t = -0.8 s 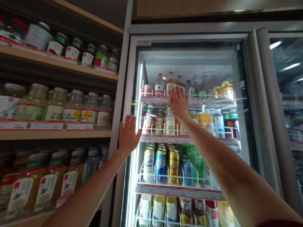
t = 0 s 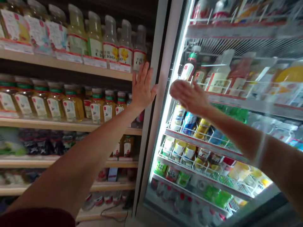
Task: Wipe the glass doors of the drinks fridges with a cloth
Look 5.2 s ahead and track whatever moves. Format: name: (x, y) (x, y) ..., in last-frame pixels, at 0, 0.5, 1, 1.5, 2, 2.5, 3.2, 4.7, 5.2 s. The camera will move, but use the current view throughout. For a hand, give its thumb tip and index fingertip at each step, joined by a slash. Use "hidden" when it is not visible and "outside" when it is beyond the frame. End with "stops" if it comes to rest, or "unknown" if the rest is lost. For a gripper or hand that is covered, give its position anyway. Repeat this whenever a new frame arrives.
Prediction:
small off-white cloth: (179, 88) (229, 83) (209, 118) (226, 117) outside (268, 136) (281, 134) (194, 127) (168, 138)
left hand: (157, 85)/(152, 67) (184, 100)/(182, 84) (193, 108)/(191, 94) (194, 109)/(193, 93) (194, 110)/(195, 94) (198, 116)/(194, 102) (198, 116)/(196, 102) (169, 133)/(168, 122) (159, 132)/(157, 121)
right hand: (180, 99)/(172, 89) (215, 98)/(208, 97) (212, 123)/(208, 111) (216, 130)/(214, 118) (273, 135)/(301, 124) (269, 143)/(284, 133) (273, 142)/(297, 134) (192, 138)/(190, 127) (170, 140)/(163, 133)

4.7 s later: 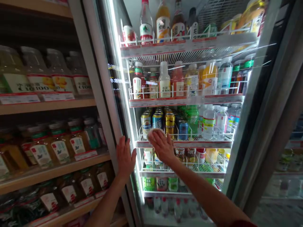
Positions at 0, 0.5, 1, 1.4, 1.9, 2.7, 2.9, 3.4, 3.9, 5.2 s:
small off-white cloth: (155, 136) (134, 155) (151, 128) (175, 115) (187, 122) (229, 105) (228, 102) (253, 101) (207, 93) (166, 89)
left hand: (134, 149)/(129, 139) (124, 152)/(118, 142) (130, 147)/(125, 136) (148, 138)/(145, 127) (159, 129)/(155, 117) unknown
right hand: (156, 146)/(150, 138) (137, 156)/(127, 152) (151, 143)/(143, 135) (169, 133)/(165, 124) (187, 127)/(185, 117) (215, 114)/(226, 99) (221, 111)/(227, 97) (227, 108)/(242, 93) (197, 104)/(204, 88) (172, 96)/(166, 81)

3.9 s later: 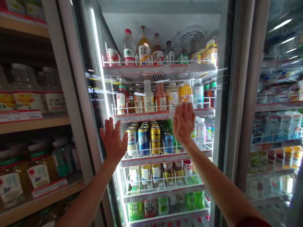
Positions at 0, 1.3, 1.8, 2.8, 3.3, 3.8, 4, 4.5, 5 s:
small off-white cloth: (183, 110) (147, 107) (198, 86) (194, 78) (139, 86) (114, 102) (109, 75) (110, 103) (147, 83)
left hand: (128, 134)/(120, 122) (116, 120)/(107, 106) (116, 115)/(105, 102) (123, 106)/(113, 93) (120, 107)/(111, 94) (104, 128)/(97, 114) (97, 123)/(90, 110) (119, 113)/(112, 103) (160, 90)/(156, 78)
right hand: (177, 119)/(180, 106) (153, 113)/(147, 100) (189, 95)/(192, 82) (183, 86)/(189, 72) (139, 98)/(132, 84) (118, 112)/(105, 103) (106, 89)/(104, 79) (116, 109)/(116, 100) unknown

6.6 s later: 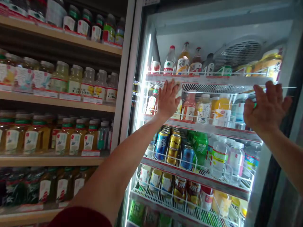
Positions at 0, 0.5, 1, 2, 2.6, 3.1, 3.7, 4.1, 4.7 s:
small off-white cloth: (173, 89) (202, 113) (177, 100) (167, 102) (170, 103) (176, 97) (184, 121) (171, 129) (156, 119)
left hand: (177, 96)/(178, 86) (193, 115)/(201, 106) (176, 113)/(182, 103) (173, 113)/(174, 102) (178, 115)/(181, 104) (189, 115)/(191, 102) (184, 130)/(189, 119) (168, 136)/(173, 126) (166, 131)/(166, 119)
right hand: (246, 101)/(255, 85) (246, 103)/(254, 88) (242, 112)/(252, 96) (245, 112)/(251, 98) (242, 117)/(251, 101) (225, 119)/(233, 104) (227, 120)/(232, 106) stops

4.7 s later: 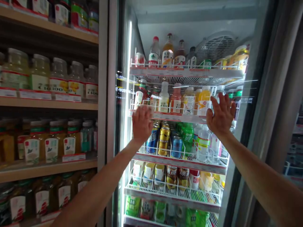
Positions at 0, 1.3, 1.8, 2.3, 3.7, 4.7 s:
small off-white cloth: (143, 113) (172, 127) (177, 120) (161, 93) (193, 118) (137, 112)
left hand: (155, 125)/(154, 113) (167, 132)/(173, 122) (173, 125)/(181, 117) (172, 108)/(174, 96) (187, 121)/(196, 113) (151, 123)/(150, 111)

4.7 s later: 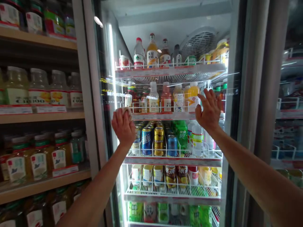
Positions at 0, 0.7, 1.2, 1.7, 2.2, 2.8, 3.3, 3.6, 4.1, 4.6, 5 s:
small off-white cloth: (124, 115) (114, 127) (137, 123) (174, 116) (163, 83) (154, 82) (168, 91) (139, 88) (149, 103) (149, 105) (147, 117)
left hand: (141, 125)/(138, 113) (130, 138)/(130, 127) (145, 132)/(146, 122) (168, 120)/(177, 112) (171, 94)/(173, 83) (162, 88)/(161, 77) (165, 98)/(169, 87) (150, 97)/(148, 85) (146, 109)/(148, 98) (150, 115)/(153, 104) (149, 125)/(152, 115)

